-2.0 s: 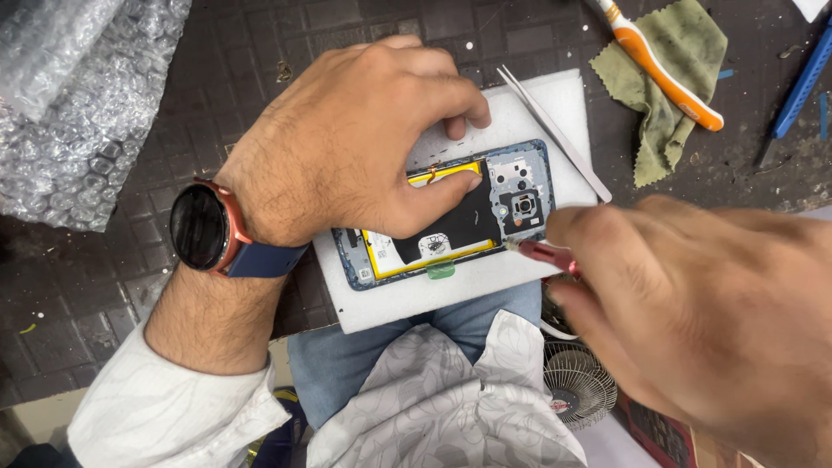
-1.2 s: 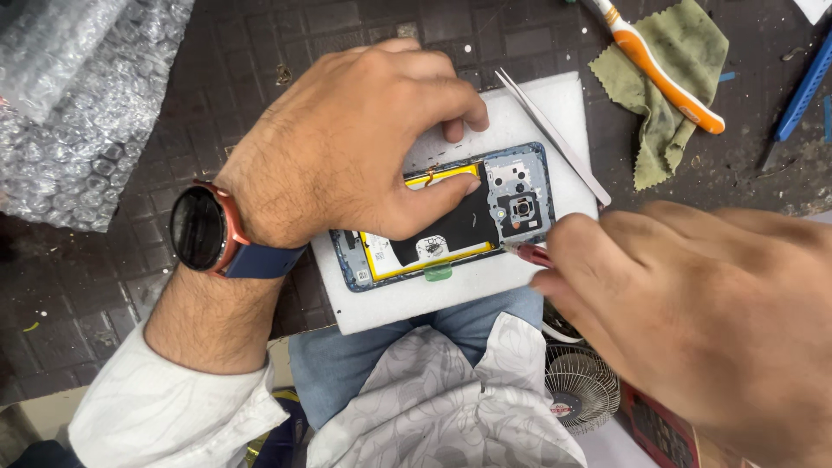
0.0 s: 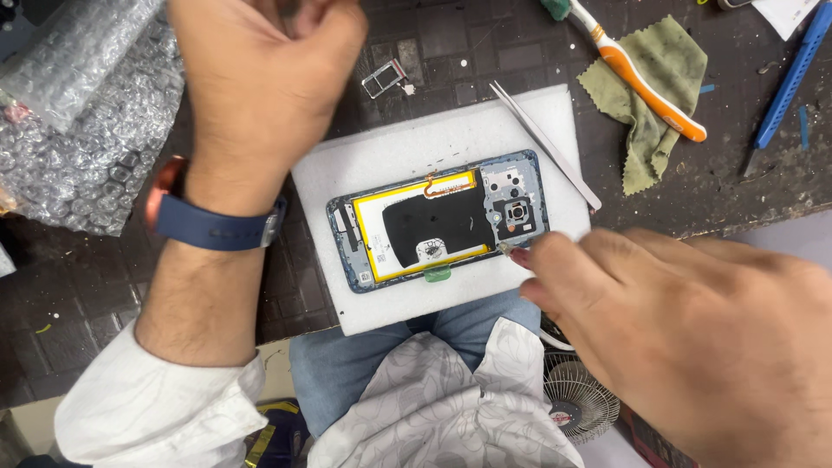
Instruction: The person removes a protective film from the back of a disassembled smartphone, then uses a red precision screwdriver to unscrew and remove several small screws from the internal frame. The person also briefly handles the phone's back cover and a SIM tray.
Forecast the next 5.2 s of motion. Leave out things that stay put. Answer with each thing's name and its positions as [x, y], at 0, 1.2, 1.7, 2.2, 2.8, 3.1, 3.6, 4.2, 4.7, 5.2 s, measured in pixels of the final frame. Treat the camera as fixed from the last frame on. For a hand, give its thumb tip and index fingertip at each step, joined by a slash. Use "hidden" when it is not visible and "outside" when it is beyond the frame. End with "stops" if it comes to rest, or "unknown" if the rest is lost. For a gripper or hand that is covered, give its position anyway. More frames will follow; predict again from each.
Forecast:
red precision screwdriver: [523, 256] [589, 222] [594, 224] [598, 225] [724, 262] [722, 242] [707, 242] [707, 255] [707, 246] [704, 238]
left hand: [348, 4]/[335, 28] [390, 10]/[380, 2] outside outside [495, 72]/[513, 131] [532, 165]/[550, 188] [529, 170]/[550, 188] [534, 169]/[549, 191] [540, 174]/[557, 196] [535, 171]/[558, 185]
right hand: [541, 288]/[582, 270] [563, 224]/[618, 166] [544, 238]/[630, 175] [535, 246]/[644, 173] [598, 240]/[720, 220] [609, 216]/[672, 208] [609, 207]/[618, 214] [609, 215]/[653, 192] [612, 212]/[643, 204] [604, 206]/[637, 193]

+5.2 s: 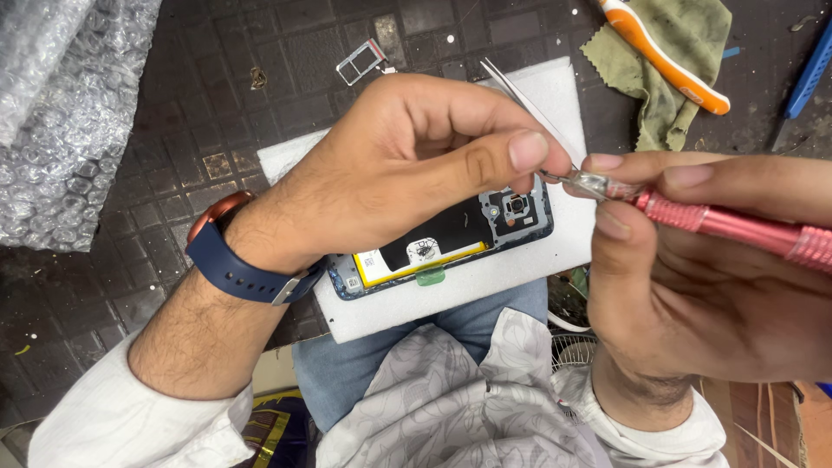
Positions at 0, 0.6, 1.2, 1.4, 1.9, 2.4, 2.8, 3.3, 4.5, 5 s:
red precision screwdriver: [734, 226] [680, 143] [643, 120] [637, 118] [602, 129] [584, 129] [572, 128] [557, 128] [560, 127] [572, 95]
left hand: [530, 156]/[559, 168] [482, 42]/[527, 111] [435, 51]/[514, 112] [435, 51]/[512, 112] [405, 28]/[506, 105] [387, 40]/[502, 99] [400, 7]/[497, 97] [366, 4]/[487, 94] outside/[426, 21] outside
right hand: [614, 190]/[654, 174] [586, 145]/[709, 127] [544, 138]/[694, 95] [542, 137]/[725, 92] [527, 147]/[649, 85] [513, 149]/[612, 96] [518, 157]/[529, 121] [545, 151]/[570, 87] [538, 126]/[619, 114] [516, 145]/[568, 61]

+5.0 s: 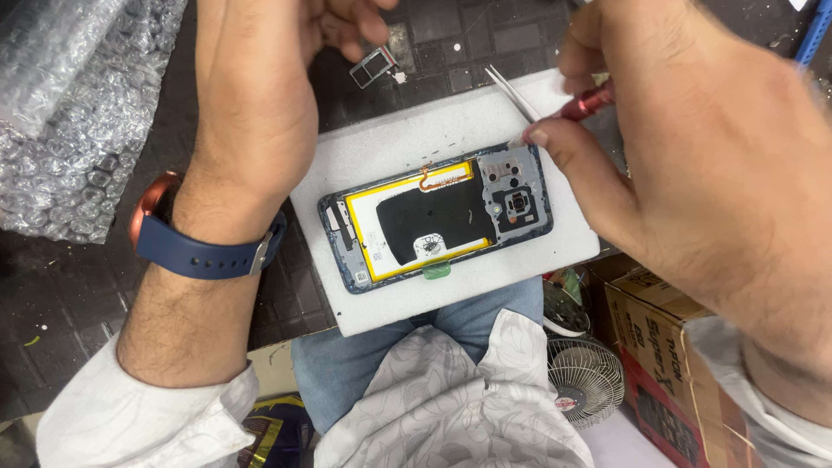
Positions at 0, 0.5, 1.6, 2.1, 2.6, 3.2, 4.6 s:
red precision screwdriver: [582, 105] [565, 73] hidden hidden hidden [649, 193] [648, 201]
metal tweezers: [516, 99] [508, 75] hidden hidden [580, 67] stops
left hand: outside/[367, 13] outside/[279, 23] outside/[267, 49] outside/[286, 57] [348, 26]/[347, 40] [364, 44]/[344, 66] [363, 49]/[343, 80]
right hand: [529, 152]/[579, 74] [521, 104]/[542, 78] outside outside unknown

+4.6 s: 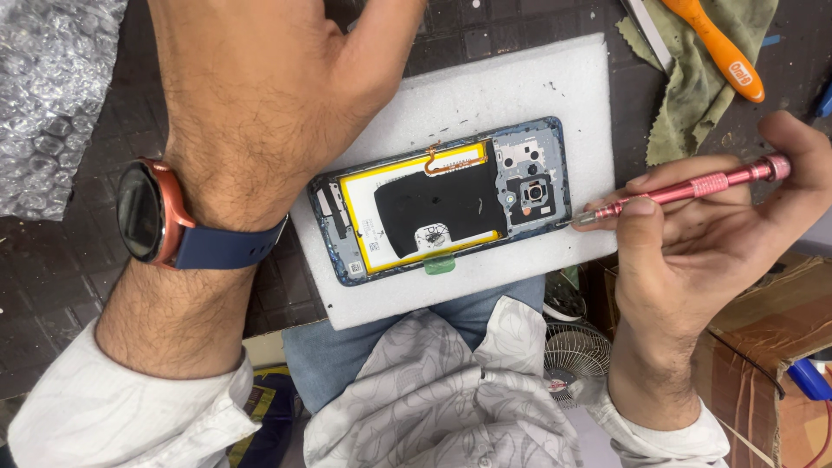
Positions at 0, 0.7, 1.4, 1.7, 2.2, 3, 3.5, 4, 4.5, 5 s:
red precision screwdriver: [682, 191] [654, 272] [637, 239] [640, 244] [641, 239] [612, 239] [745, 107] [682, 30] outside [730, 100]
left hand: outside/[351, 20] outside/[345, 26] outside/[351, 13] outside/[355, 7] outside/[348, 6] outside outside outside outside [453, 86]/[456, 65]
right hand: [638, 203]/[764, 150] [621, 264]/[711, 266] [634, 276]/[694, 247] [634, 286]/[706, 262] [644, 269]/[690, 250] [629, 275]/[690, 267] [685, 128]/[711, 78] outside outside [696, 114]/[824, 29]

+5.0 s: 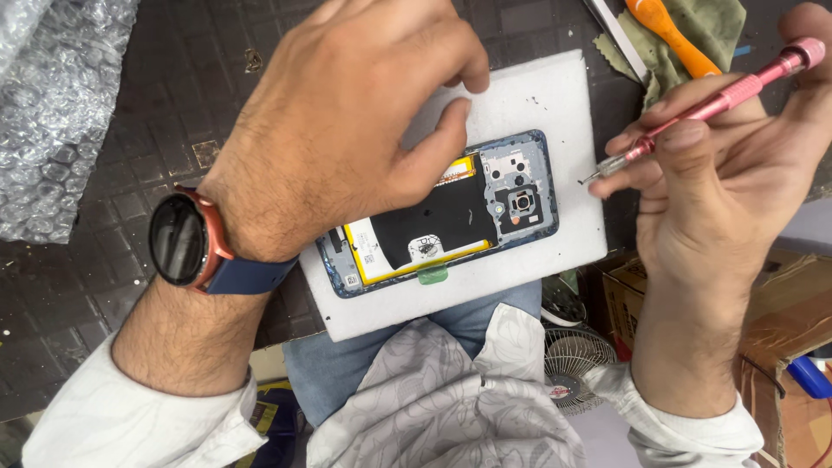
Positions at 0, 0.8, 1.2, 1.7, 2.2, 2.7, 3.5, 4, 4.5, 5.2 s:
red precision screwdriver: [709, 109] [607, 62] [606, 66] [605, 67] [609, 70] [624, 63] [627, 64] [626, 65] [629, 65] [619, 76]
left hand: [447, 107]/[449, 87] [451, 104]/[447, 100] [446, 95]/[441, 92] [449, 95]/[441, 92] [458, 109]/[447, 102] [475, 152]/[458, 105] [498, 159]/[481, 139] [499, 161]/[482, 141] [490, 173]/[487, 128] [415, 156]/[463, 126]
right hand: [677, 124]/[791, 42] [547, 79]/outside [542, 84]/outside [540, 88]/outside [541, 89]/outside [550, 80]/outside [565, 73]/outside [566, 72]/outside [563, 73]/outside [539, 95]/outside

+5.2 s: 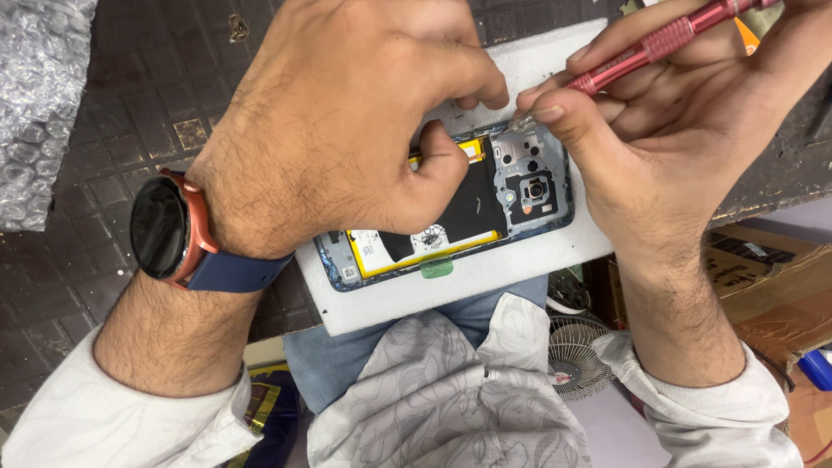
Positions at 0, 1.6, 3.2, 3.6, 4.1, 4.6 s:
red precision screwdriver: [640, 56] [565, 150] [630, 115] [627, 119] [661, 57] hidden
right hand: [553, 75]/outside [529, 178]/[570, 139] [563, 131]/[636, 106] [561, 128]/[639, 101] [670, 54]/[661, 36] outside

